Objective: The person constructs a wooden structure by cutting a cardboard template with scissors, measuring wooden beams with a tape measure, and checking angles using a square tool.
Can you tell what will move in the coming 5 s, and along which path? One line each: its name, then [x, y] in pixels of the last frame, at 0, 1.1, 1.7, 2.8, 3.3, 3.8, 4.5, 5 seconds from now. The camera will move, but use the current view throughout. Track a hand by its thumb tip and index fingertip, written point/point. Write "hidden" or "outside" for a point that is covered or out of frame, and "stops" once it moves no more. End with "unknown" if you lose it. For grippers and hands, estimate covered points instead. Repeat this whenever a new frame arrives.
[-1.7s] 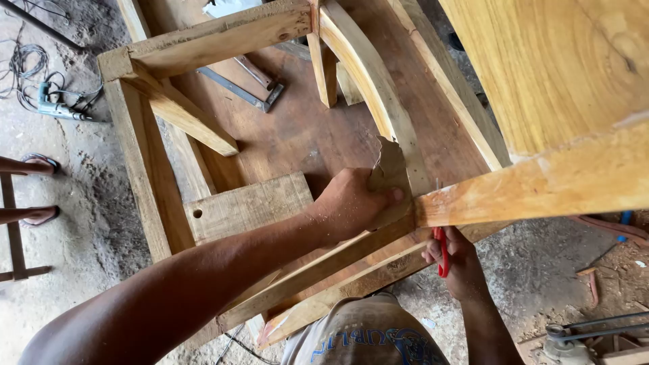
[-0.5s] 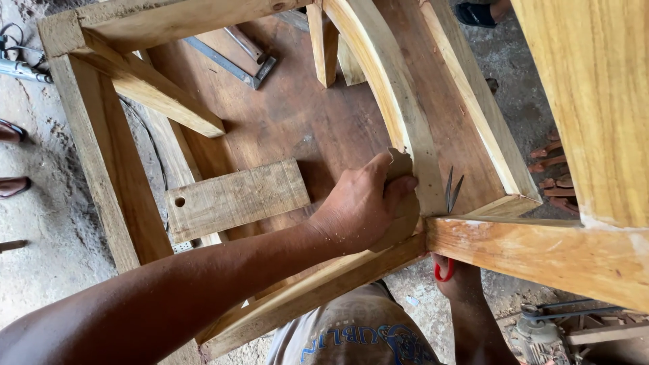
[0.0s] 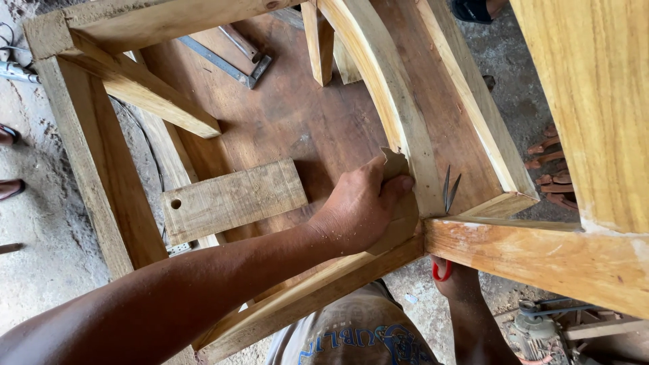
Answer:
brown cardboard template: [401, 203] [378, 282] [406, 320] [427, 329] [430, 331] [410, 300] [398, 198] [402, 202]
red-handled scissors: [445, 218] [454, 298] outside outside [449, 362] [470, 311] [445, 263] [443, 271]
left hand: [408, 181]/[401, 175] [405, 286]/[391, 243] [438, 343]/[412, 307] [456, 356]/[443, 327] [458, 364]/[448, 333] [432, 327]/[422, 300] [397, 195]/[382, 191] [405, 185]/[398, 192]
right hand: [437, 244]/[441, 232] [439, 328]/[430, 287] outside/[424, 326] outside/[440, 308] outside/[440, 310] [446, 329]/[447, 288] [439, 265]/[433, 242] [438, 262]/[433, 233]

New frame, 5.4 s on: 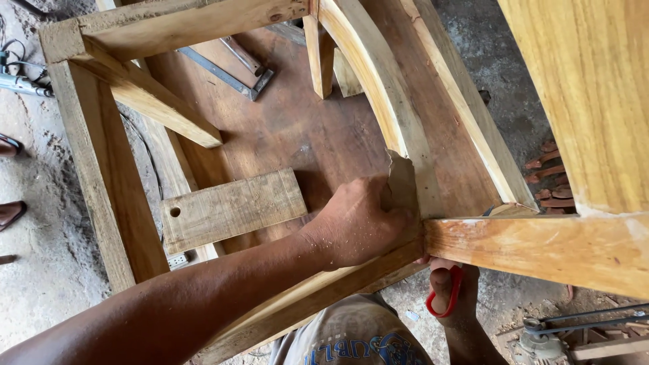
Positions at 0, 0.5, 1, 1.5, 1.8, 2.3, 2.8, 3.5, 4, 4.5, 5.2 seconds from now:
brown cardboard template: [402, 193] [401, 193] [400, 192] [402, 194] [405, 196] [408, 196] [406, 199] [402, 326] [400, 353] [405, 357] [404, 363]
red-handled scissors: [446, 282] [446, 282] [448, 289] [448, 287] [453, 292] [449, 290] [450, 291] [435, 355] outside outside outside
left hand: [409, 217]/[397, 208] [412, 229]/[391, 210] [410, 229]/[394, 208] [412, 233]/[393, 209] [409, 231]/[394, 217] [397, 231]/[391, 215] [399, 233]/[390, 214] [419, 356]/[426, 328] outside/[402, 360] outside outside
right hand: [438, 270]/[438, 247] [438, 271]/[443, 241] [433, 281]/[432, 248] [429, 298]/[429, 261] [452, 292]/[433, 270] [447, 285]/[431, 278] [448, 288]/[432, 276] outside/[409, 336] outside/[417, 347] outside/[432, 355] outside/[418, 345]

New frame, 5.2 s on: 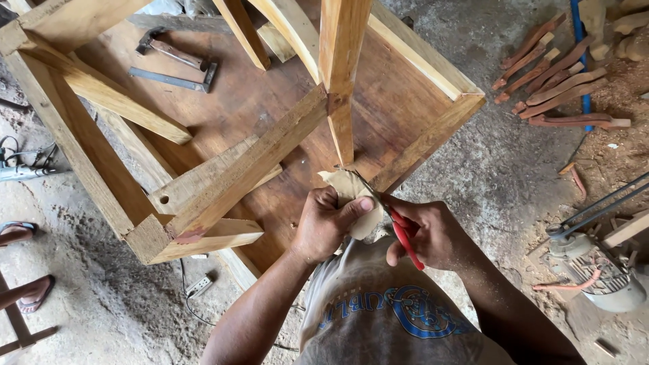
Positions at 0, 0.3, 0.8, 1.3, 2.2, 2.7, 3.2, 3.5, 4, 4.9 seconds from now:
brown cardboard template: [355, 199] [360, 203] [365, 211] [369, 221] [378, 222] [382, 229] [381, 230] [366, 209] [355, 191] [306, 73]
red-handled scissors: [396, 221] [395, 220] [395, 223] [395, 228] [399, 228] [402, 228] [408, 219] [457, 180] [408, 160] [383, 120]
left hand: [370, 202]/[373, 210] [375, 206]/[376, 212] [369, 201]/[373, 205] [372, 210]/[376, 216] [378, 205]/[382, 205] [384, 210]/[387, 212] [390, 207]/[396, 208] [363, 190]/[364, 192] [359, 192]/[361, 186] [308, 71]/[300, 78]
right hand: [388, 237]/[368, 187] [376, 254]/[374, 186] [388, 234]/[375, 190] [379, 267]/[377, 192] [376, 264]/[382, 192] [381, 260]/[383, 204] [400, 242]/[403, 205] [440, 183]/[444, 161] [386, 189]/[379, 162] [365, 125]/[365, 114]

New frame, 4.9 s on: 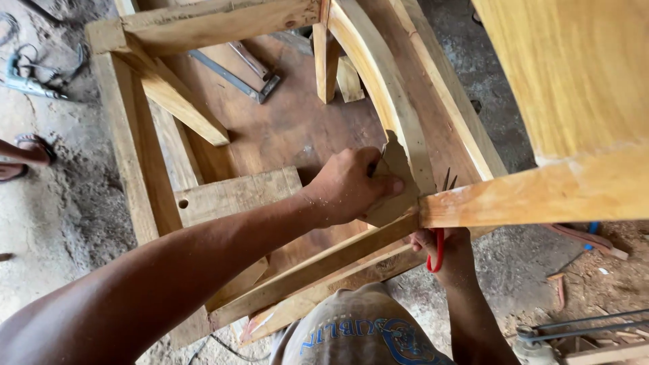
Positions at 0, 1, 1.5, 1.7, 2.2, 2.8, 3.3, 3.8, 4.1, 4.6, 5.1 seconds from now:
brown cardboard template: [393, 182] [402, 178] [391, 223] [385, 272] [380, 308] [316, 352] outside outside outside outside [194, 361]
red-handled scissors: [438, 233] [449, 265] [465, 266] [435, 318] [424, 354] outside outside outside outside outside outside
left hand: [399, 186]/[383, 179] [408, 204]/[391, 190] [405, 257]/[395, 225] [413, 303]/[405, 274] [399, 323]/[389, 302] [338, 361]/[328, 346] outside outside outside outside [202, 361]/[201, 342]
right hand: [419, 230]/[421, 216] [457, 234]/[438, 238] [471, 316]/[448, 255] outside/[415, 290] outside/[400, 306] outside/[339, 341] outside outside outside outside outside

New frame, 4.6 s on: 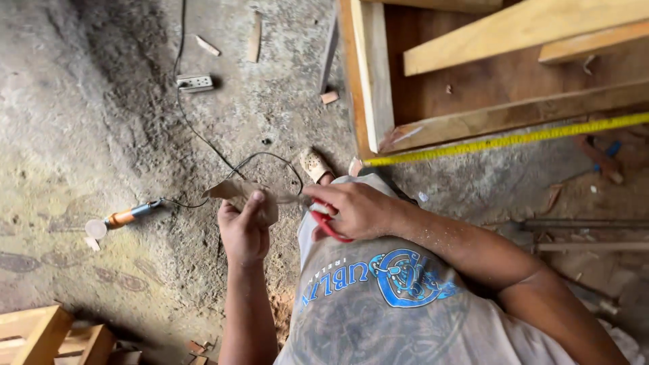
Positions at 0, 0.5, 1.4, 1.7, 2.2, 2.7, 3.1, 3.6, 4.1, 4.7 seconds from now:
brown cardboard template: [245, 198] [312, 163] [349, 155] [351, 155] [348, 161] [346, 170] [337, 160] [336, 153] stops
red-handled scissors: [316, 208] [432, 214] [466, 201] [468, 203] [472, 200] [479, 204] [469, 204] [480, 225] [499, 223] [476, 226]
yellow tape measure: [507, 141] [507, 141] [586, 118] [563, 127] [550, 127] [521, 131] [520, 127] [507, 122] [501, 120] [496, 118]
left hand: [257, 198]/[254, 191] [324, 164]/[316, 147] [370, 158]/[352, 146] [376, 162]/[359, 149] [356, 157]/[355, 153] [346, 170]/[360, 157] [356, 163]/[354, 155] [354, 160]/[344, 152] [353, 159]/[342, 151] [357, 159]/[351, 151]
right hand: [315, 231]/[307, 193] [416, 220]/[421, 194] [455, 202]/[463, 194] [459, 203]/[465, 198] [462, 203]/[467, 200] [469, 203]/[474, 197] [460, 208]/[464, 207] [473, 222]/[471, 226] [493, 218]/[490, 221] [470, 223]/[469, 224]

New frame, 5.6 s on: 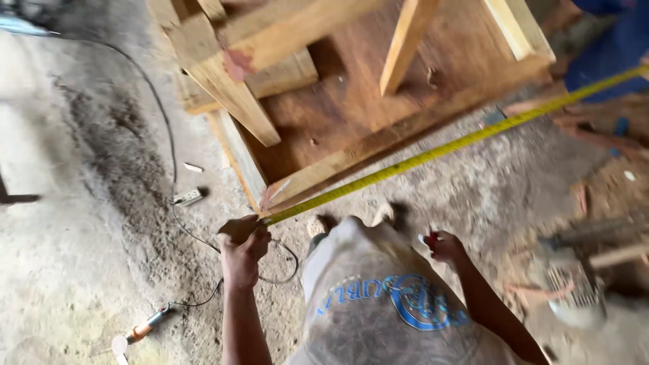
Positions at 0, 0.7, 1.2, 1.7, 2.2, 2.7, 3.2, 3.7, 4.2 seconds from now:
brown cardboard template: [238, 227] outside outside outside outside outside outside [284, 12] [227, 230]
red-handled scissors: [430, 237] [441, 177] [486, 17] outside outside outside [520, 44] [435, 59] [277, 201]
yellow tape measure: [456, 145] outside outside outside outside outside outside hidden hidden
left hand: [260, 229]/[256, 217] outside outside outside outside outside outside [328, 1]/[330, 8] [245, 211]/[236, 205]
right hand: [420, 234]/[424, 235] [430, 175]/[431, 172] [480, 20]/[478, 17] outside outside outside/[499, 3] outside/[503, 3] [452, 69]/[405, 63] [290, 230]/[245, 200]

